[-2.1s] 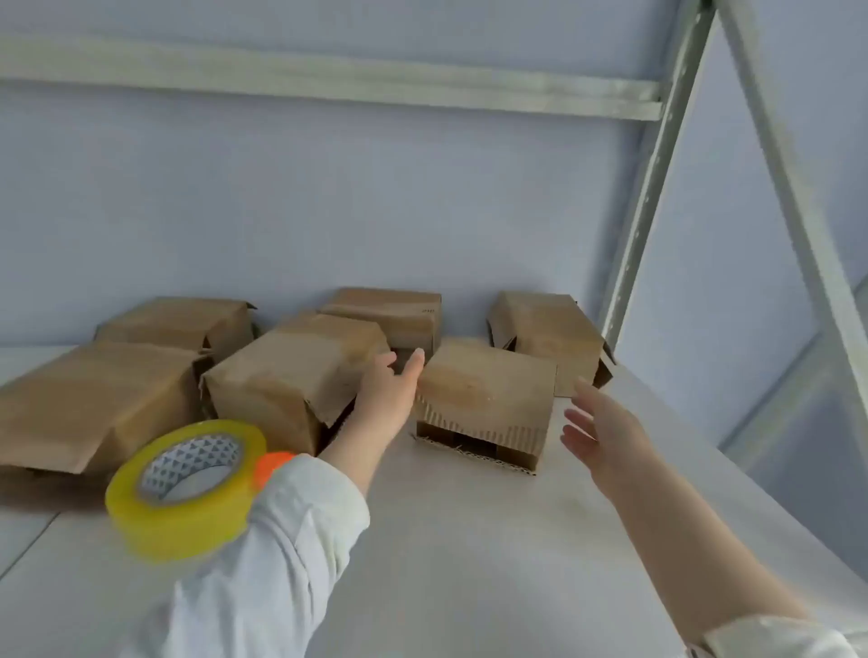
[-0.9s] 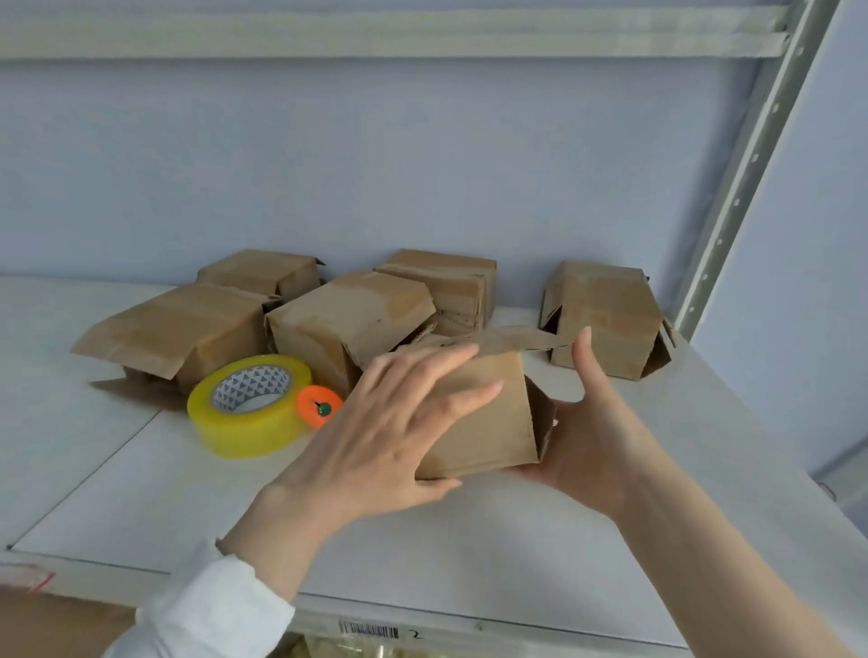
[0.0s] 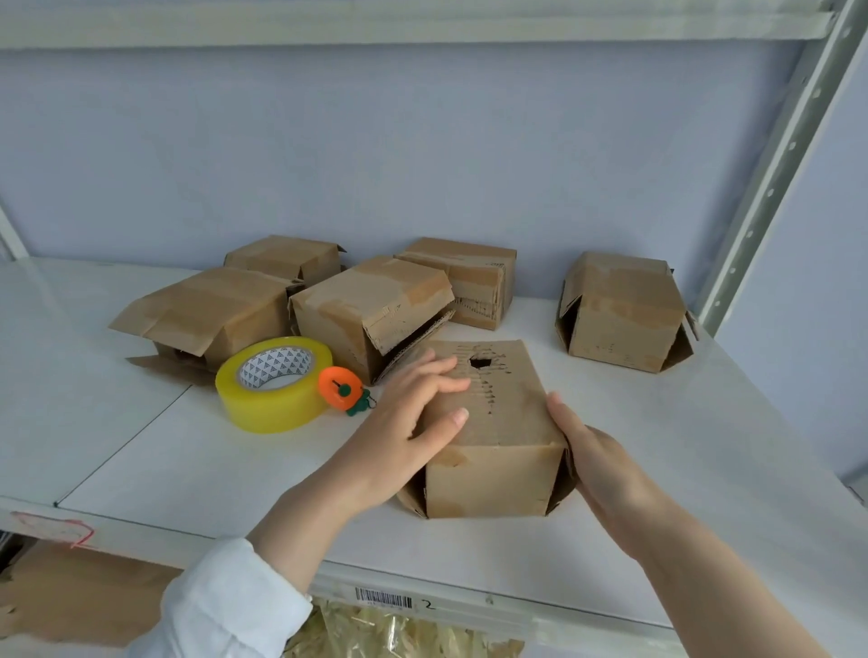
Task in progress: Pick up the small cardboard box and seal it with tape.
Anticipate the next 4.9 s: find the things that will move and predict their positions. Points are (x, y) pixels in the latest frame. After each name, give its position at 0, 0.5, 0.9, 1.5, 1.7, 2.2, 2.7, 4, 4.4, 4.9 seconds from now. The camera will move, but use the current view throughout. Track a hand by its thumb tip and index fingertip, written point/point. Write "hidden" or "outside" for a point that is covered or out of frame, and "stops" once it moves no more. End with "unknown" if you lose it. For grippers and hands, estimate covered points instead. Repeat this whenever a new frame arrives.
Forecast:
small cardboard box with a hole: (486, 429) (413, 416) stops
yellow tape roll: (275, 384) (275, 384) (271, 380) (222, 387) (216, 387) (201, 390) (286, 311) (490, 327) (447, 324) (462, 349)
orange carrot-shaped cutter: (343, 389) (343, 389) (325, 383) (222, 322) (217, 300) (271, 294) (618, 363) (602, 437) stops
left hand: (467, 412)/(479, 384) (330, 362)/(326, 328) (294, 386)/(288, 361) (226, 346)/(212, 320) (216, 324)/(196, 332) (189, 321)/(166, 344) (226, 183)/(213, 199) (494, 264)/(483, 278) (492, 313)/(484, 323) (498, 362)/(486, 337)
right hand: (538, 394)/(512, 428) (467, 298)/(474, 274) (313, 366)/(341, 329) (211, 322)/(216, 309) (211, 303)/(208, 290) (258, 285)/(270, 296) (616, 351)/(632, 344) (478, 299)/(501, 323) (433, 285)/(476, 299) (467, 283)/(484, 298)

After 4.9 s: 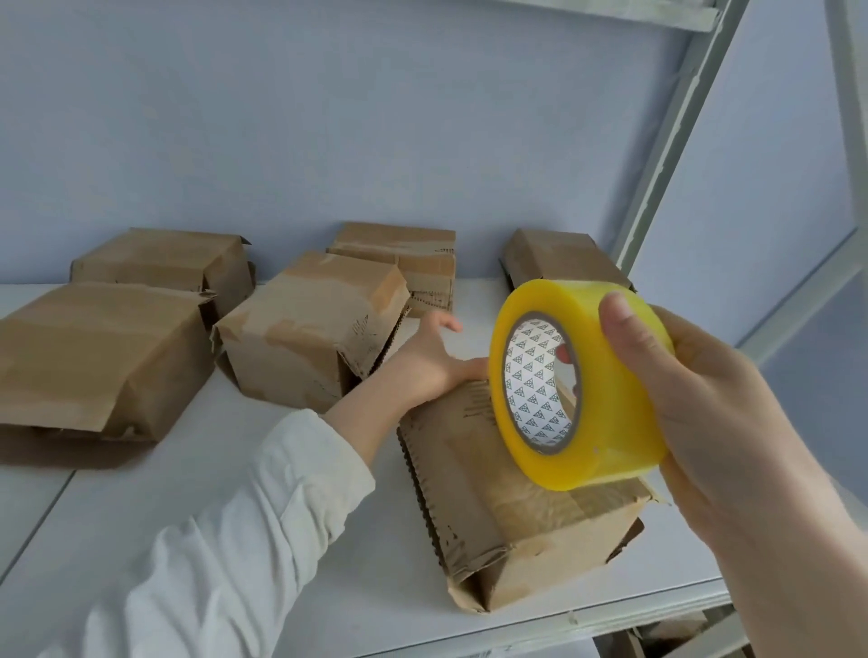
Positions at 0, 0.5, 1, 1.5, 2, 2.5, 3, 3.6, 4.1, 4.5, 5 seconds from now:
small cardboard box with a hole: (518, 495) (518, 495) (499, 446) (492, 435) (496, 429) (489, 429) (490, 425) (497, 402) (489, 407) (500, 408) (501, 345)
yellow tape roll: (580, 384) (589, 384) (536, 332) (656, 435) (670, 555) (670, 548) (636, 506) (612, 515) (601, 535) (605, 527) (550, 437)
left hand: (502, 362)/(476, 335) (476, 364)/(453, 384) (470, 329)/(466, 346) (481, 327)/(452, 352) (488, 325)/(458, 344) (542, 325)/(540, 307) (559, 364)/(562, 329) (574, 365)/(576, 342) (602, 380)/(590, 347) (577, 401)/(573, 348) (554, 349)/(557, 308)
right hand: (626, 315)/(571, 314) (666, 407)/(564, 364) (527, 337)/(511, 336) (714, 364)/(607, 407) (709, 480)/(622, 539) (666, 433)/(648, 522) (648, 399)/(604, 462) (627, 528)/(571, 518) (592, 469)/(563, 508) (588, 468)/(565, 497) (538, 408)/(523, 429)

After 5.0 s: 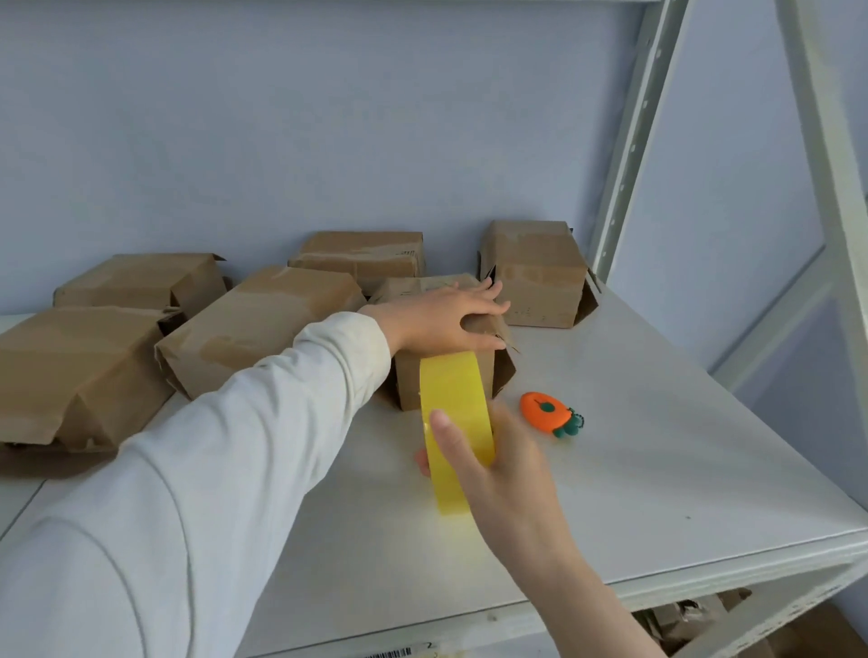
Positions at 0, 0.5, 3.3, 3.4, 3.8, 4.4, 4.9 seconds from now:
yellow tape roll: (457, 431) (468, 446) hidden (464, 467) (464, 463) (470, 478) (461, 493)
orange carrot-shaped cutter: (548, 412) (548, 412) (489, 348) (492, 345) (516, 324) (489, 337) (465, 349)
left hand: (501, 343)/(509, 301) (485, 296)/(481, 272) unknown
right hand: (436, 403)/(437, 424) (446, 381)/(434, 418) (472, 368)/(466, 351) (477, 365)/(471, 347) (495, 338)/(493, 328) (435, 345)/(429, 315) (443, 360)/(419, 320)

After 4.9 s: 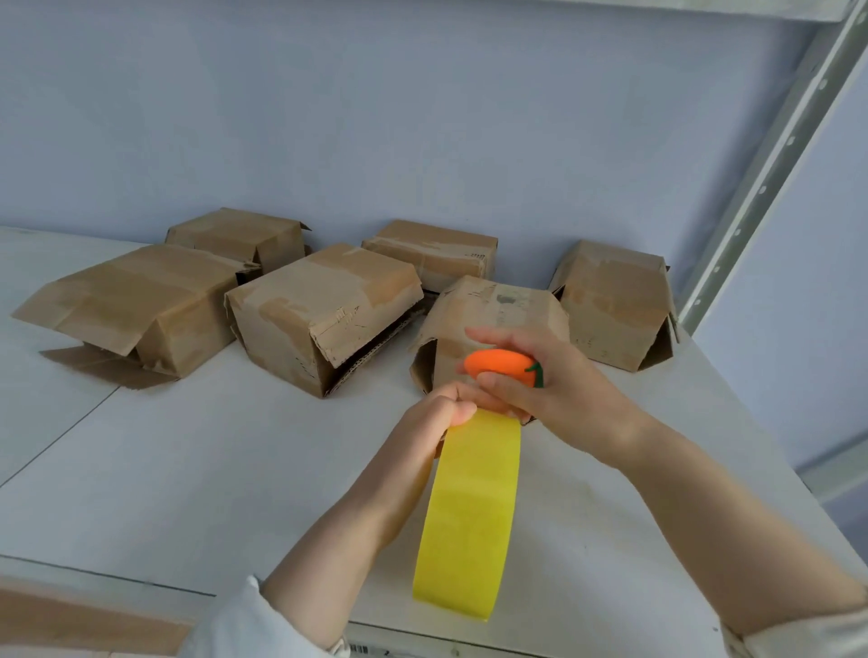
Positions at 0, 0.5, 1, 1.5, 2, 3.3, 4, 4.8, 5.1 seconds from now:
small cardboard box with a hole: (491, 336) (491, 336) (491, 336) (491, 336) (556, 415) (599, 443) (595, 459) (521, 449) (521, 449)
yellow tape roll: (468, 513) (479, 539) (379, 464) (381, 373) (360, 394) (415, 336) (415, 336) (415, 336) (405, 355)
orange carrot-shaped cutter: (502, 368) (495, 371) (437, 354) (419, 329) (405, 324) (466, 362) (466, 362) (461, 364) (459, 364)
left hand: (485, 413)/(512, 406) (482, 408)/(444, 434) (394, 394)/(399, 409) (449, 400)/(445, 330) (387, 346)/(398, 310) (578, 335)/(563, 351) (593, 354)/(572, 307) (503, 299)/(500, 256) (419, 332)/(413, 306)
right hand: (474, 374)/(462, 327) (463, 363)/(476, 352) (425, 320)/(423, 330) (498, 361)/(516, 316) (616, 463)/(586, 395) (588, 353)/(583, 334) (618, 366)/(621, 398) (656, 373)/(656, 373) (531, 290)/(532, 274)

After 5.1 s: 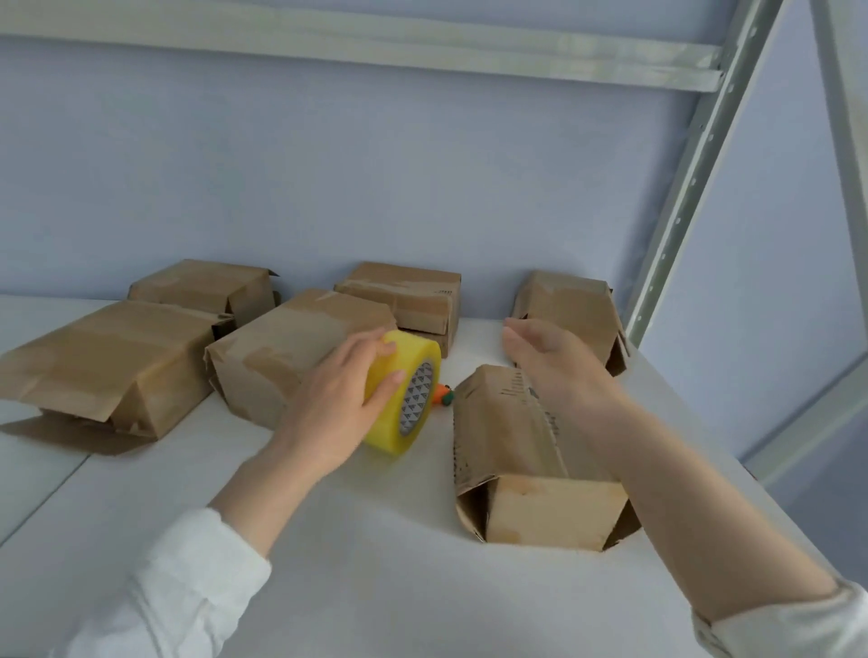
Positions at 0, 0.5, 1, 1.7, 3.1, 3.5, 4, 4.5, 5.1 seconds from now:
yellow tape roll: (400, 392) (322, 460) (304, 480) (278, 482) (581, 441) (549, 416) (476, 354) (465, 361) (479, 362)
orange carrot-shaped cutter: (442, 395) (393, 373) (368, 369) (541, 325) hidden (575, 461) stops
left hand: (406, 369)/(396, 344) (347, 393)/(346, 359) (356, 385)/(352, 390) (286, 375)/(287, 396) (509, 302)/(498, 285) (511, 281)/(495, 299) (472, 336)/(471, 337) (456, 358)/(449, 366) (457, 358)/(456, 369)
right hand: (504, 323)/(502, 308) (384, 351)/(390, 377) (349, 371)/(355, 358) (547, 302)/(550, 313) (542, 528)/(525, 463) (537, 474)/(505, 418) (523, 315)/(505, 336) (478, 277)/(489, 330) (473, 263)/(484, 322)

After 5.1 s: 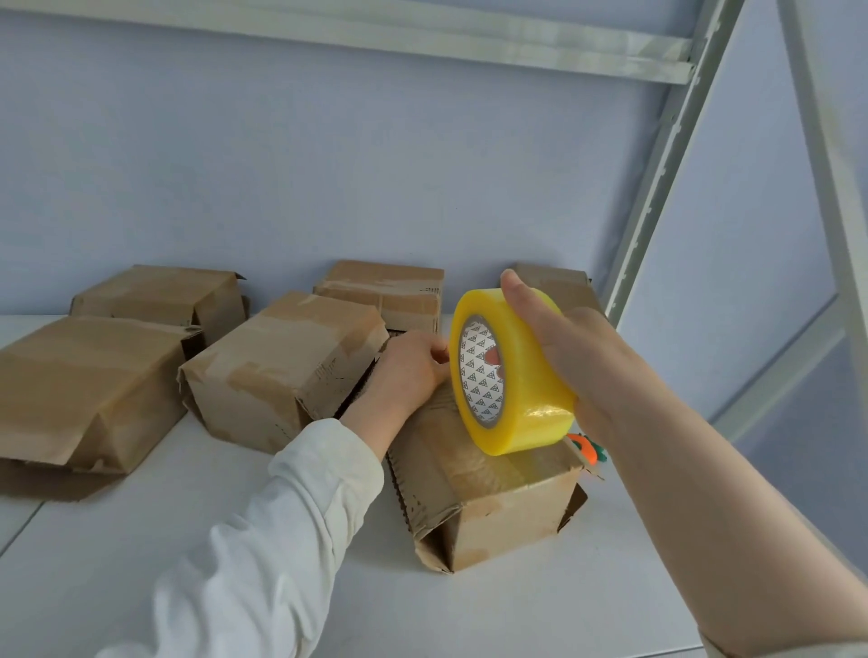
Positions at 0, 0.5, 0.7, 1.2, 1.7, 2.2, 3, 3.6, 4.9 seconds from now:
small cardboard box with a hole: (481, 475) (479, 476) (466, 466) (495, 480) (514, 440) (497, 419) (490, 420) (460, 440) (465, 425)
yellow tape roll: (514, 370) (532, 390) (635, 499) (665, 626) (603, 333) (527, 277) (615, 493) (493, 349) (532, 567)
left hand: (458, 360)/(458, 371) (449, 365)/(439, 382) (466, 358)/(442, 387) (531, 490)/(541, 415) (483, 352)/(494, 342) (524, 405)/(496, 324) (507, 377)/(488, 308) (472, 495)/(449, 351) (452, 457)/(448, 388)
right hand: (495, 264)/(496, 324) (545, 376)/(508, 389) (661, 441)/(592, 445) (668, 534)/(618, 583) (609, 243)/(547, 302) (504, 244)/(493, 289) (626, 433)/(581, 473) (491, 307)/(476, 330) (507, 491)/(497, 538)

